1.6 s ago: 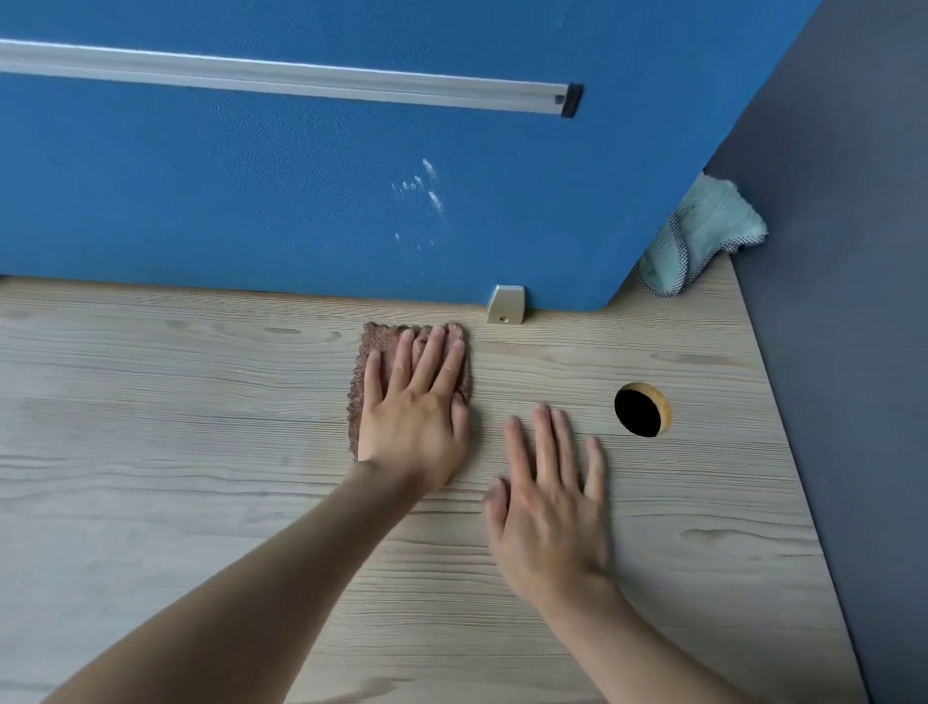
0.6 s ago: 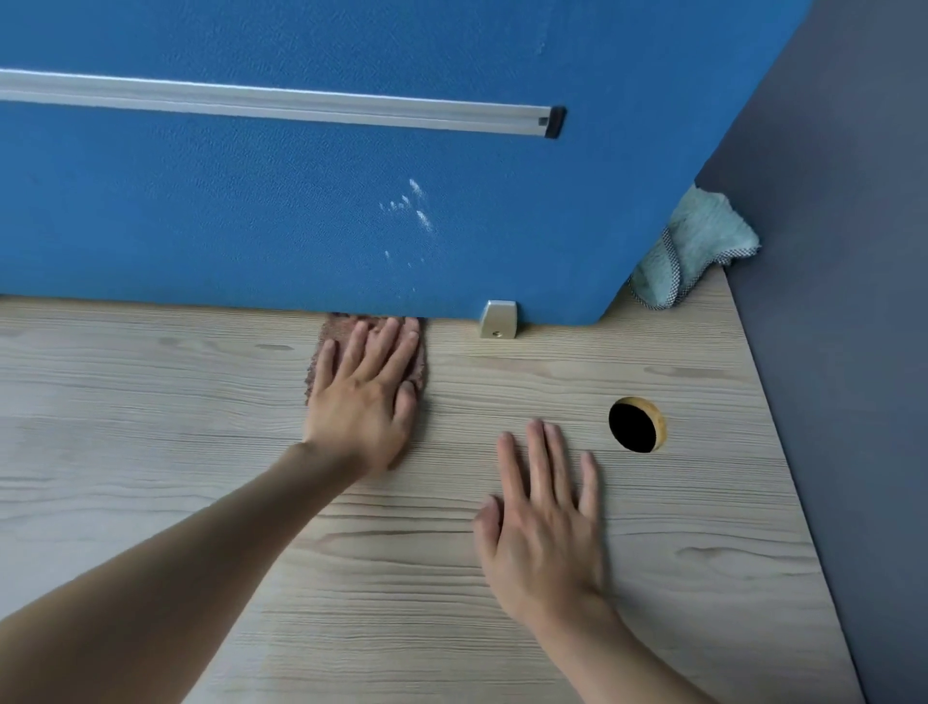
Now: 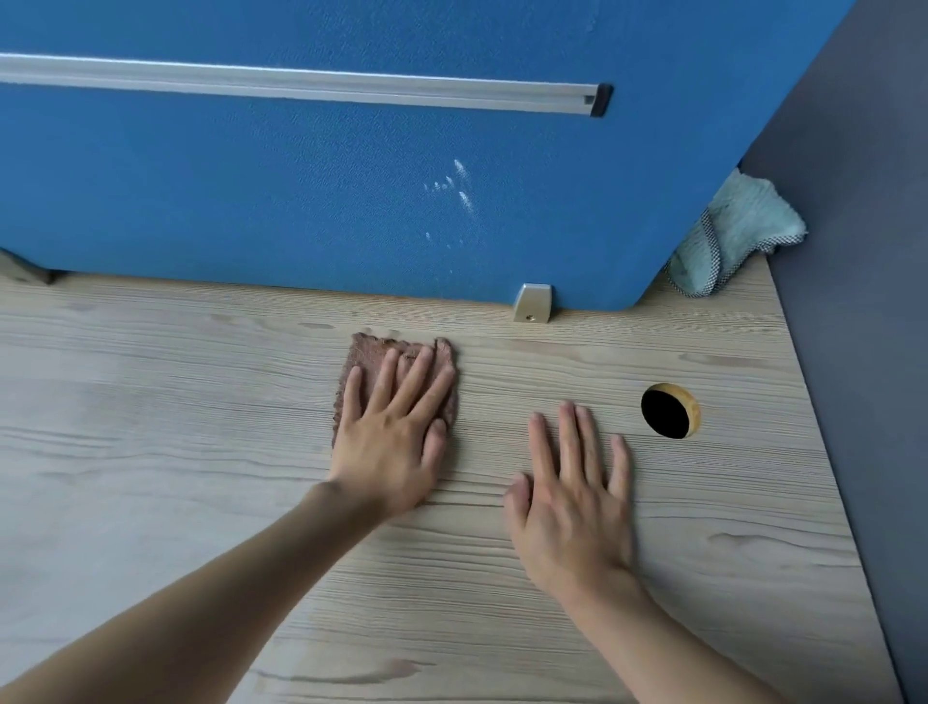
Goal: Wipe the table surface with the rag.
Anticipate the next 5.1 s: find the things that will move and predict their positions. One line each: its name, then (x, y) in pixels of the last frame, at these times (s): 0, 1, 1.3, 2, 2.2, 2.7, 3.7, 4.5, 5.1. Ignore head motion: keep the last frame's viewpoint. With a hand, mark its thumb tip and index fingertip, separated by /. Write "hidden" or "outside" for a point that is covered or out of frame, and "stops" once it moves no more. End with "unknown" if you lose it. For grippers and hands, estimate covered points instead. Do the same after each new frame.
pinkish-brown rag: (396, 395) (376, 424) (365, 432) (364, 503) (339, 502) (346, 557) (293, 594) (294, 692) outside
left hand: (437, 423)/(445, 365) (419, 444)/(419, 382) (407, 450)/(409, 390) (400, 542)/(409, 471) (390, 527)/(386, 452) (395, 606)/(404, 527) (350, 625)/(344, 539) outside/(347, 628) outside
right hand: (525, 479)/(544, 422) (483, 535)/(493, 469) (481, 537)/(493, 469) (461, 595)/(472, 517) (460, 592)/(472, 514) (461, 590)/(474, 512) (446, 646)/(460, 564) outside/(448, 623) outside/(417, 677)

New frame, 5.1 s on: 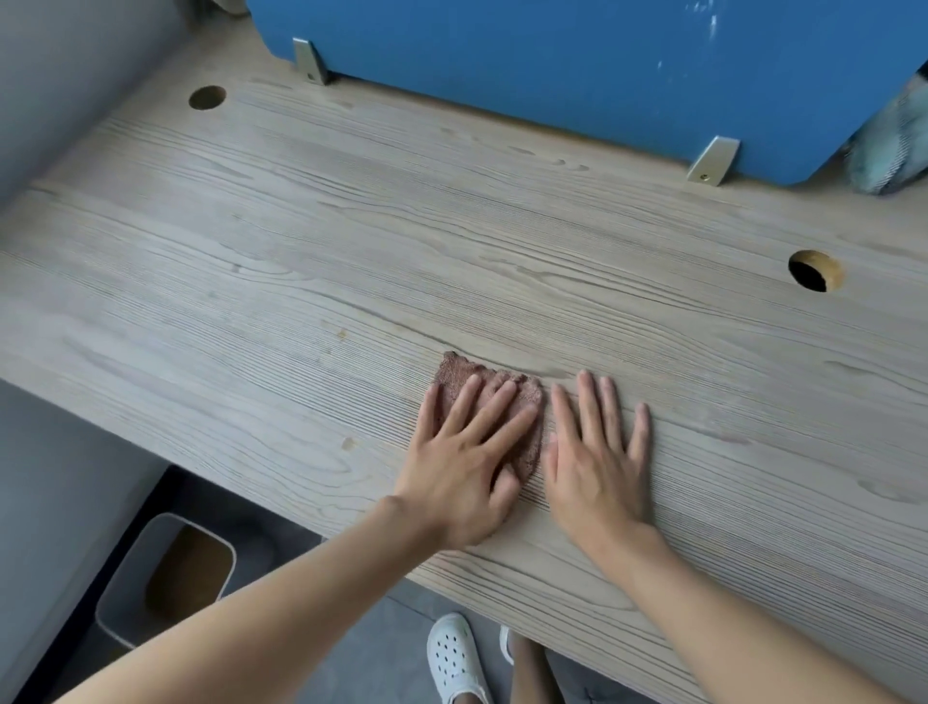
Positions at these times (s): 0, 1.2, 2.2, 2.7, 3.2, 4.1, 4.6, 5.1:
pinkish-brown rag: (483, 418) (402, 442) (359, 466) (329, 478) (363, 470) (350, 414) (351, 394) (374, 393)
left hand: (510, 464)/(530, 397) (434, 455)/(413, 397) (398, 503)/(395, 503) (260, 441)/(277, 446) (378, 479)/(373, 419) (370, 413)/(353, 358) (375, 396)/(356, 344) (398, 400)/(394, 345)
right hand: (552, 440)/(563, 390) (517, 457)/(530, 400) (493, 487)/(499, 427) (494, 486)/(499, 426) (495, 487)/(500, 426) (461, 430)/(461, 381) (466, 368)/(473, 324) (468, 371)/(478, 326)

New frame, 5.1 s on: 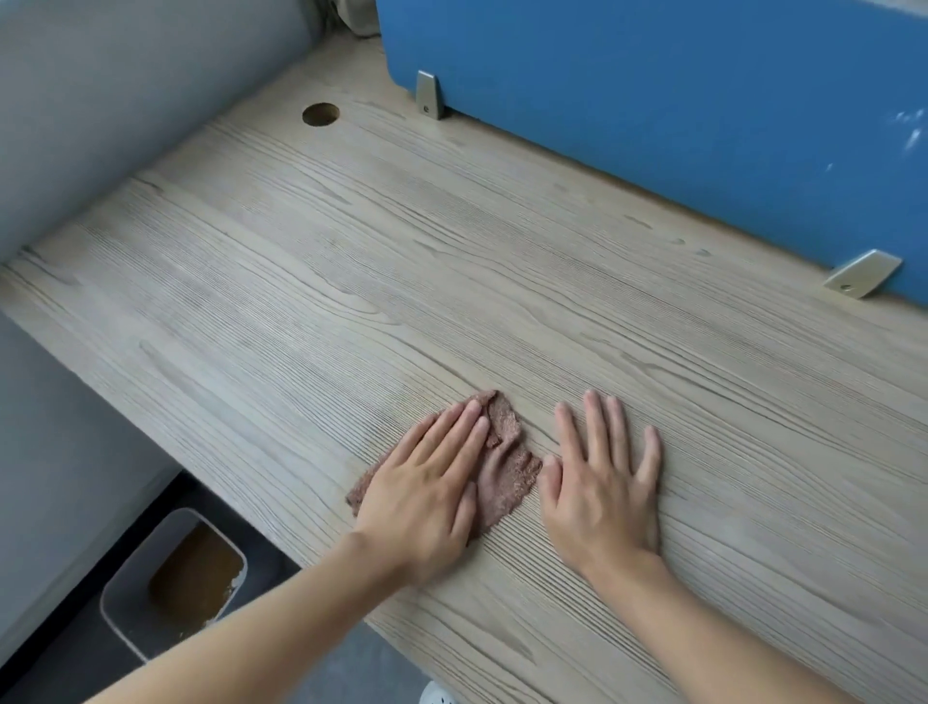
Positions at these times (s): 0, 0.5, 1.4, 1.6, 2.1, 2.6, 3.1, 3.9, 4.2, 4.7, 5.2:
pinkish-brown rag: (450, 469) (452, 413) (472, 395) (472, 368) (475, 336) (504, 351) (509, 338) (536, 311) (545, 306) (560, 265) (583, 256)
left hand: (475, 483)/(479, 418) (473, 419)/(464, 361) (497, 406)/(487, 352) (492, 372)/(486, 318) (496, 338)/(484, 288) (532, 359)/(525, 310) (533, 349)/(535, 300) (558, 315)/(556, 273) (566, 322)/(569, 282) (585, 269)/(585, 226) (610, 265)/(612, 222)
right hand: (554, 461)/(569, 409) (555, 462)/(569, 410) (582, 417)/(596, 381) (587, 409)/(608, 369) (587, 411)/(609, 371) (587, 411)/(609, 372) (608, 362)/(631, 331) (613, 339)/(631, 323) (611, 327)/(639, 301) (610, 329)/(638, 302) (638, 298)/(667, 278)

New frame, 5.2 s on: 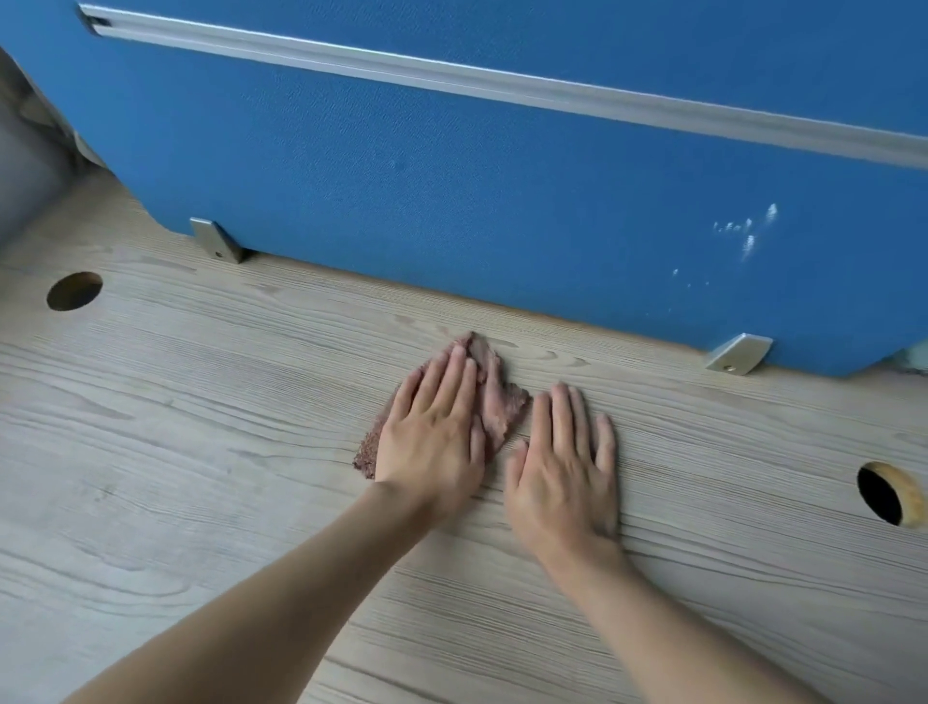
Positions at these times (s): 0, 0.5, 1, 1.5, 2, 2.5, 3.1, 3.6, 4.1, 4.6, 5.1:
pinkish-brown rag: (447, 411) (491, 382) (498, 360) (483, 366) (445, 372) (407, 367) (371, 350) (361, 388) (350, 429) (328, 456) (300, 462)
left hand: (479, 420)/(469, 356) (519, 402)/(536, 351) (537, 351)/(529, 305) (516, 371)/(520, 320) (462, 376)/(457, 325) (421, 371)/(413, 319) (390, 351)/(372, 303) (381, 393)/(361, 338) (373, 432)/(355, 372) (343, 456)/(327, 393) (318, 462)/(294, 400)
right hand: (523, 444)/(549, 400) (522, 444)/(549, 401) (524, 442)/(557, 396) (523, 447)/(552, 401) (516, 442)/(547, 405) (467, 437)/(501, 391) (466, 435)/(502, 389) (465, 435)/(500, 389) (426, 509)/(443, 444) stops

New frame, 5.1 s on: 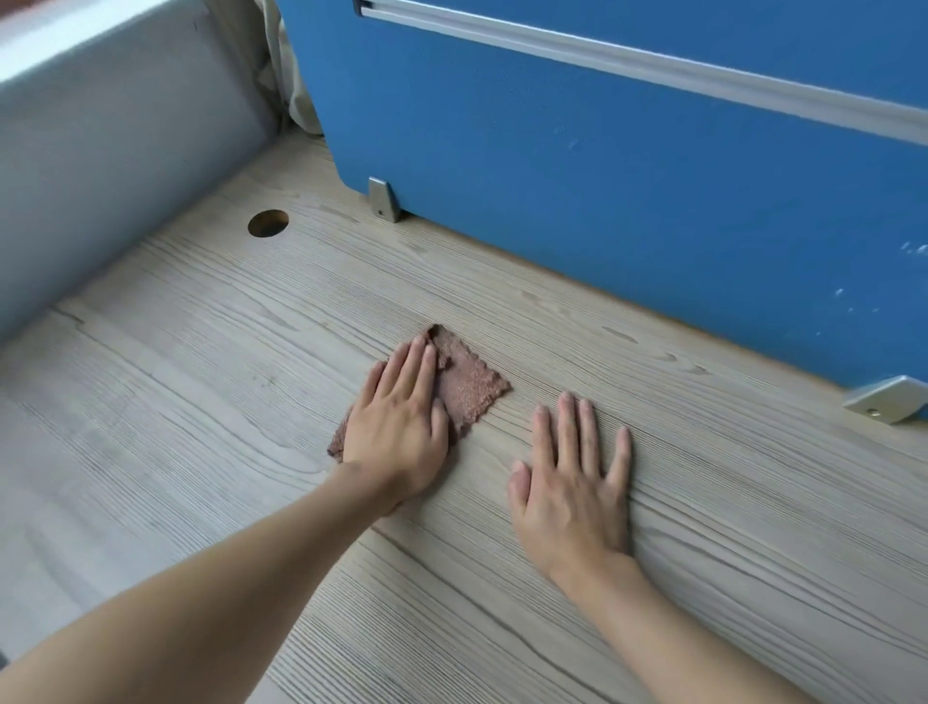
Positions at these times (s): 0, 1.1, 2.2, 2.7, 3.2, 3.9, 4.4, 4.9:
pinkish-brown rag: (423, 396) (364, 470) (300, 507) (253, 610) (205, 644) (153, 611) (161, 558) (176, 492)
left hand: (440, 399)/(427, 343) (390, 479)/(382, 416) (320, 509)/(305, 443) (280, 612)/(275, 531) (214, 640)/(219, 557) (175, 614)/(169, 538) (184, 561)/(189, 487) (191, 493)/(193, 427)
right hand: (526, 463)/(552, 414) (466, 519)/(500, 458) (421, 562)/(460, 494) (388, 599)/(432, 522) (387, 597)/(433, 522) (301, 588)/(339, 510) stops

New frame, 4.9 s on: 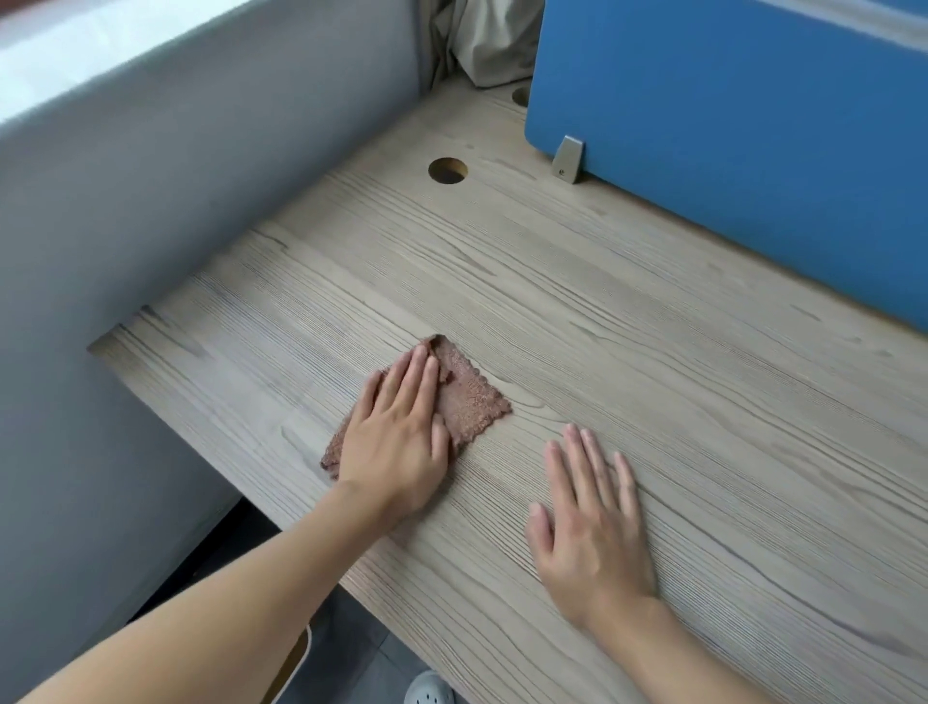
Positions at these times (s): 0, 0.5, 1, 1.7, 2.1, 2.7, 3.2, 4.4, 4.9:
pinkish-brown rag: (418, 411) (439, 404) (456, 390) (494, 365) (524, 370) (529, 316) (560, 325) (597, 248) (607, 244)
left hand: (438, 412)/(426, 354) (470, 412)/(457, 352) (481, 401)/(478, 349) (523, 378)/(519, 325) (555, 389)/(554, 337) (553, 318)/(545, 270) (586, 340)/(601, 301) (627, 249)/(616, 210) (625, 248)/(626, 213)
right hand: (541, 502)/(560, 442) (568, 425)/(591, 384) (568, 424)/(593, 384) (565, 426)/(590, 387) (566, 423)/(588, 391) (611, 368)/(634, 345) (620, 349)/(640, 332) (618, 333)/(655, 312) (617, 335)/(652, 313)

